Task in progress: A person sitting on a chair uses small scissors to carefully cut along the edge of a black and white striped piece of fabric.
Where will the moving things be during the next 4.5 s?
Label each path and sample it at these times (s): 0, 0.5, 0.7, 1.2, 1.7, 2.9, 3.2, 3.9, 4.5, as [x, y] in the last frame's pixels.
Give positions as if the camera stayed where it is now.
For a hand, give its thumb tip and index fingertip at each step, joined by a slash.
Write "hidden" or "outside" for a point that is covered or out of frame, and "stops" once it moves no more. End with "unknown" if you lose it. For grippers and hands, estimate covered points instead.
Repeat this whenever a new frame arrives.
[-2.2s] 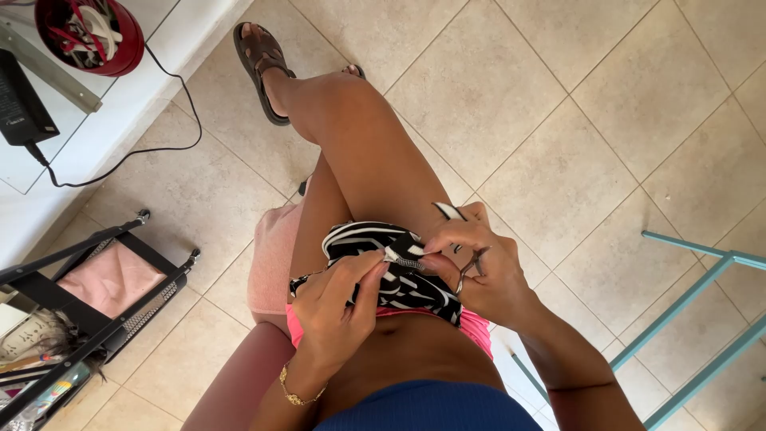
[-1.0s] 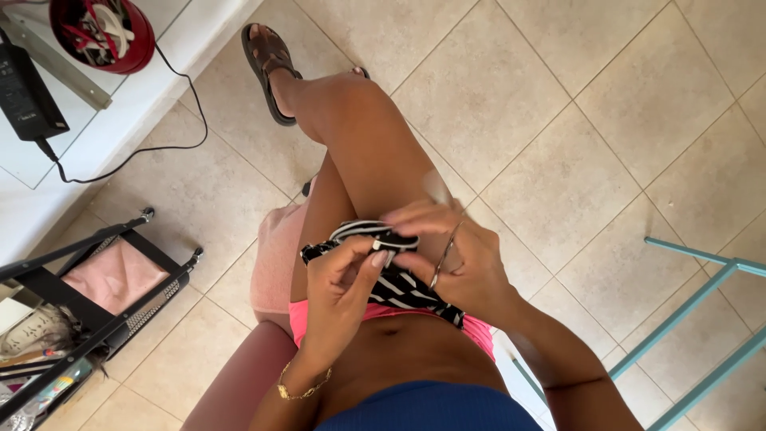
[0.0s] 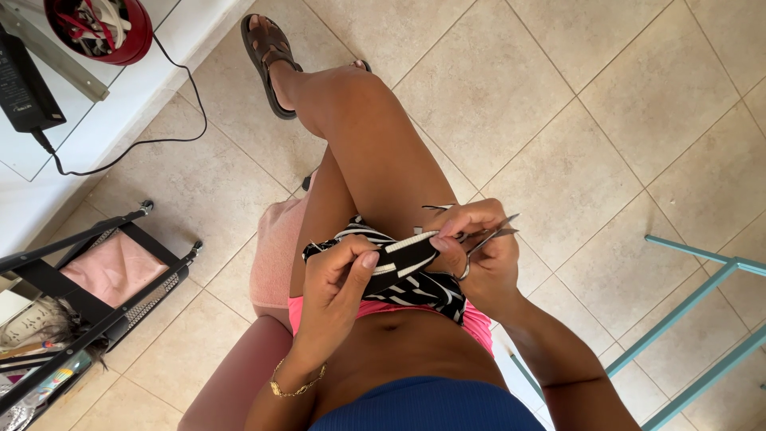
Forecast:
black and white striped fabric: [393, 266] [393, 266] [393, 266] [392, 267] [384, 264] [371, 255] stops
small metal scissors: [483, 239] [493, 237] [491, 237] [477, 245] [465, 335] [434, 318] [434, 317] [433, 313] [437, 320]
left hand: [367, 248]/[378, 276] [370, 254]/[370, 280] [371, 254]/[370, 280] [395, 267]/[398, 274] [382, 261]/[366, 292] [390, 275]/[398, 294] [391, 274]/[397, 294] [400, 276]/[407, 296] [396, 274]/[399, 297]
right hand: [434, 238]/[449, 230] [448, 230]/[464, 224] [446, 231]/[462, 224] [429, 244]/[442, 230] [441, 397]/[424, 326] [431, 372]/[395, 300] [429, 370]/[397, 301] [416, 361]/[401, 304] [430, 374]/[397, 305]

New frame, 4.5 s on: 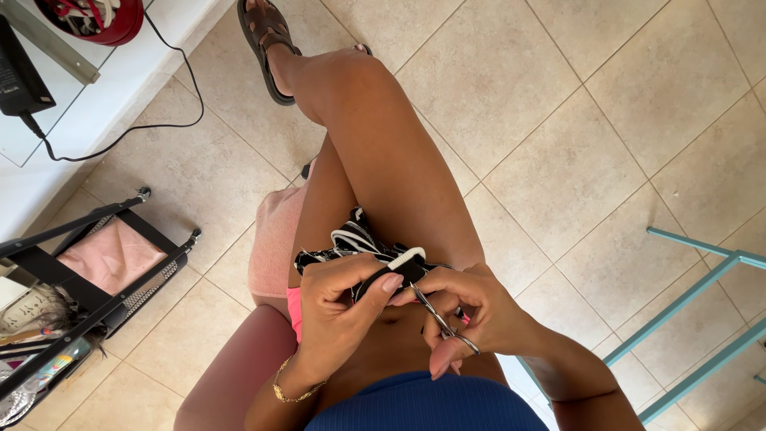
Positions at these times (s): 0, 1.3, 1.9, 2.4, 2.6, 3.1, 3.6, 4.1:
right hand: [431, 373]/[398, 302] [435, 373]/[402, 304] [438, 378]/[401, 310] [435, 375]/[407, 308] [436, 376]/[404, 311] [436, 378]/[402, 312] [439, 377]/[404, 314] [443, 384]/[406, 321]

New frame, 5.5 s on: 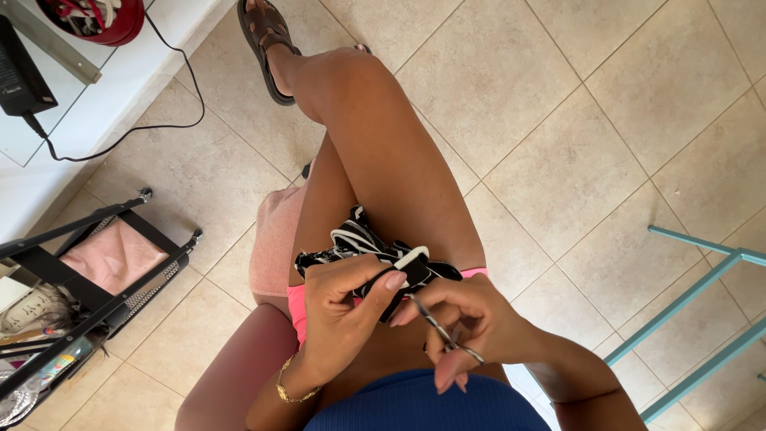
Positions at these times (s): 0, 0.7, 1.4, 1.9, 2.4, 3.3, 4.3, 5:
small metal scissors: [440, 329] [464, 249] [440, 321] stops
left hand: [399, 269]/[394, 299] [408, 275]/[405, 288] [395, 267]/[393, 292] [399, 270]/[397, 297] [399, 268]/[395, 296] [403, 272]/[401, 299] [402, 273]/[399, 296] [401, 274]/[400, 293]
right hand: [439, 387]/[404, 323] [427, 275]/[447, 236] [434, 384]/[399, 319] [433, 382]/[398, 317] [431, 378]/[397, 318] [429, 372]/[398, 319] [432, 371]/[394, 314] [436, 372]/[397, 314]

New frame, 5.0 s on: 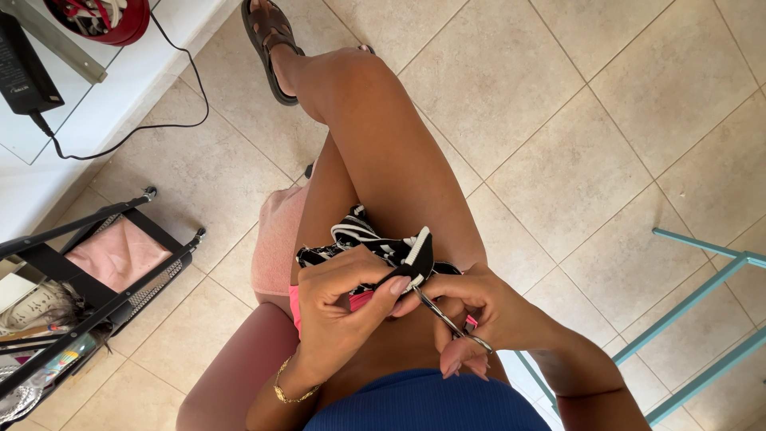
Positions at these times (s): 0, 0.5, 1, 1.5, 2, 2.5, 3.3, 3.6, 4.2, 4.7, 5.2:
black and white striped fabric: [383, 254] [383, 254] [384, 254] [383, 254] [384, 254] [389, 255] [398, 262] [398, 264] [394, 245] [400, 264] [369, 285]
small metal scissors: [446, 320] [445, 319] [449, 320] [450, 321] [453, 321] [481, 284] [486, 236] [505, 234] [485, 216] [474, 228] [445, 243]
small black and white fabric scrap: hidden hidden hidden hidden hidden [486, 222] [463, 210] [454, 206] hidden hidden hidden
left hand: [402, 274]/[401, 293] [404, 275]/[404, 296] [403, 275]/[400, 294] [402, 275]/[401, 294] [402, 277]/[403, 295] [405, 272]/[410, 282] [393, 264]/[406, 275] [380, 261]/[393, 271] [415, 271]/[407, 265] [392, 250]/[370, 249] [388, 264]/[382, 256]
right hand: [437, 373]/[398, 314] [436, 378]/[401, 317] [437, 372]/[402, 316] [438, 377]/[401, 318] [447, 378]/[406, 317] [423, 281]/[436, 252] [436, 246]/[429, 198] [444, 235]/[456, 240] [443, 235]/[455, 235] [423, 234]/[436, 200] [403, 233]/[413, 225]

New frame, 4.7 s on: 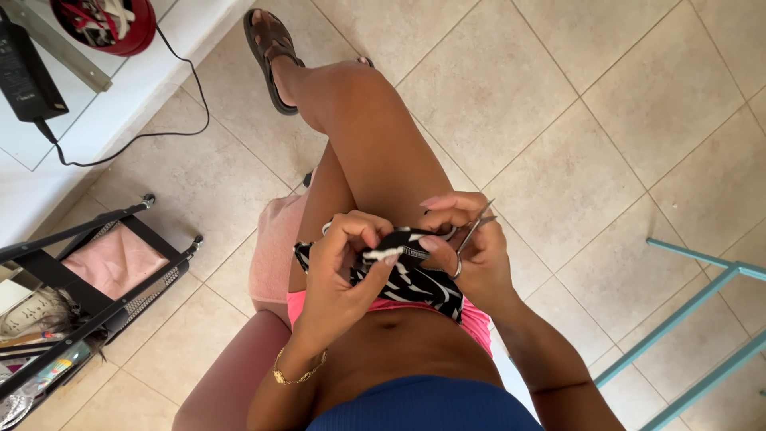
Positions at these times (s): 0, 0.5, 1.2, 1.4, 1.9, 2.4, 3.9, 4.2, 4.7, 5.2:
black and white striped fabric: [400, 266] [369, 286] [332, 286] [331, 281] [328, 272] [330, 268] [356, 268] [357, 269] [354, 261] [352, 261]
small metal scissors: [472, 232] [443, 245] [412, 262] [412, 250] [406, 245] [411, 247] [426, 230] [428, 234] [446, 234] [444, 259]
small black and white fabric scrap: hidden hidden [408, 226] [409, 214] [403, 203] [414, 191] hidden hidden [416, 173] [407, 213]
left hand: [392, 252]/[371, 251] [388, 265]/[383, 256] [367, 246]/[359, 271] [366, 242]/[352, 270] [363, 235]/[359, 232] [353, 239]/[353, 230] [369, 263]/[375, 268] [361, 254]/[371, 275] [374, 266]/[383, 272] [365, 273]/[363, 269]
right hand: [422, 238]/[434, 205] [403, 235]/[412, 228] [382, 244]/[373, 236] [384, 234]/[372, 232] [375, 218]/[363, 219] [385, 217]/[375, 218] [389, 257]/[397, 253] [386, 262]/[395, 257] [394, 241]/[385, 211] [396, 277]/[390, 253]

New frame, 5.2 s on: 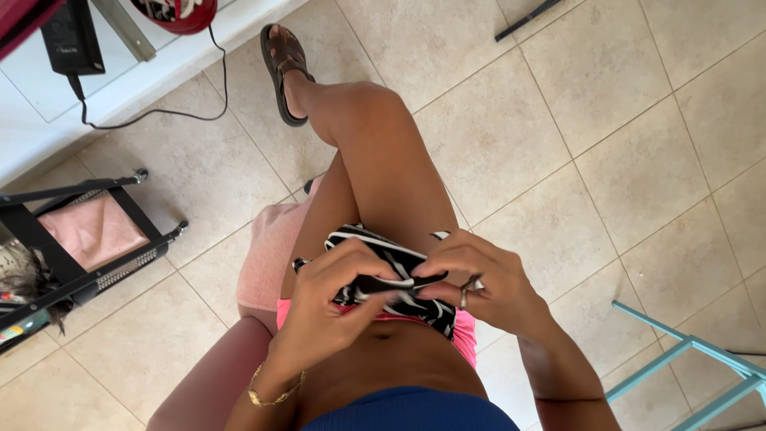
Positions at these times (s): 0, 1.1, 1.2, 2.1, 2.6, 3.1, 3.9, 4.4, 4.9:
black and white striped fabric: [383, 273] [378, 263] [376, 265] [384, 257] [385, 257] [386, 258] [387, 259] [374, 268] [367, 266]
small metal scissors: [469, 285] [501, 307] [500, 328] [453, 330] [458, 325] [452, 330] [454, 328] [470, 300] [457, 247]
small black and white fabric scrap: [440, 236] hidden hidden [447, 349] [446, 339] [446, 347] [445, 343] hidden hidden
left hand: [395, 286]/[396, 282] [413, 287]/[407, 286] [413, 290]/[402, 288] [415, 297]/[400, 281] [416, 297]/[399, 279] [417, 296]/[400, 282] [417, 297]/[400, 281] [421, 286]/[409, 268] [416, 253]/[397, 247]
right hand: [419, 295]/[420, 270] [459, 364]/[447, 280] [500, 402]/[437, 304] [474, 384]/[417, 338] [464, 383]/[420, 326] [465, 383]/[414, 337] [463, 382]/[418, 334] [424, 279]/[435, 272] [435, 228]/[442, 229]

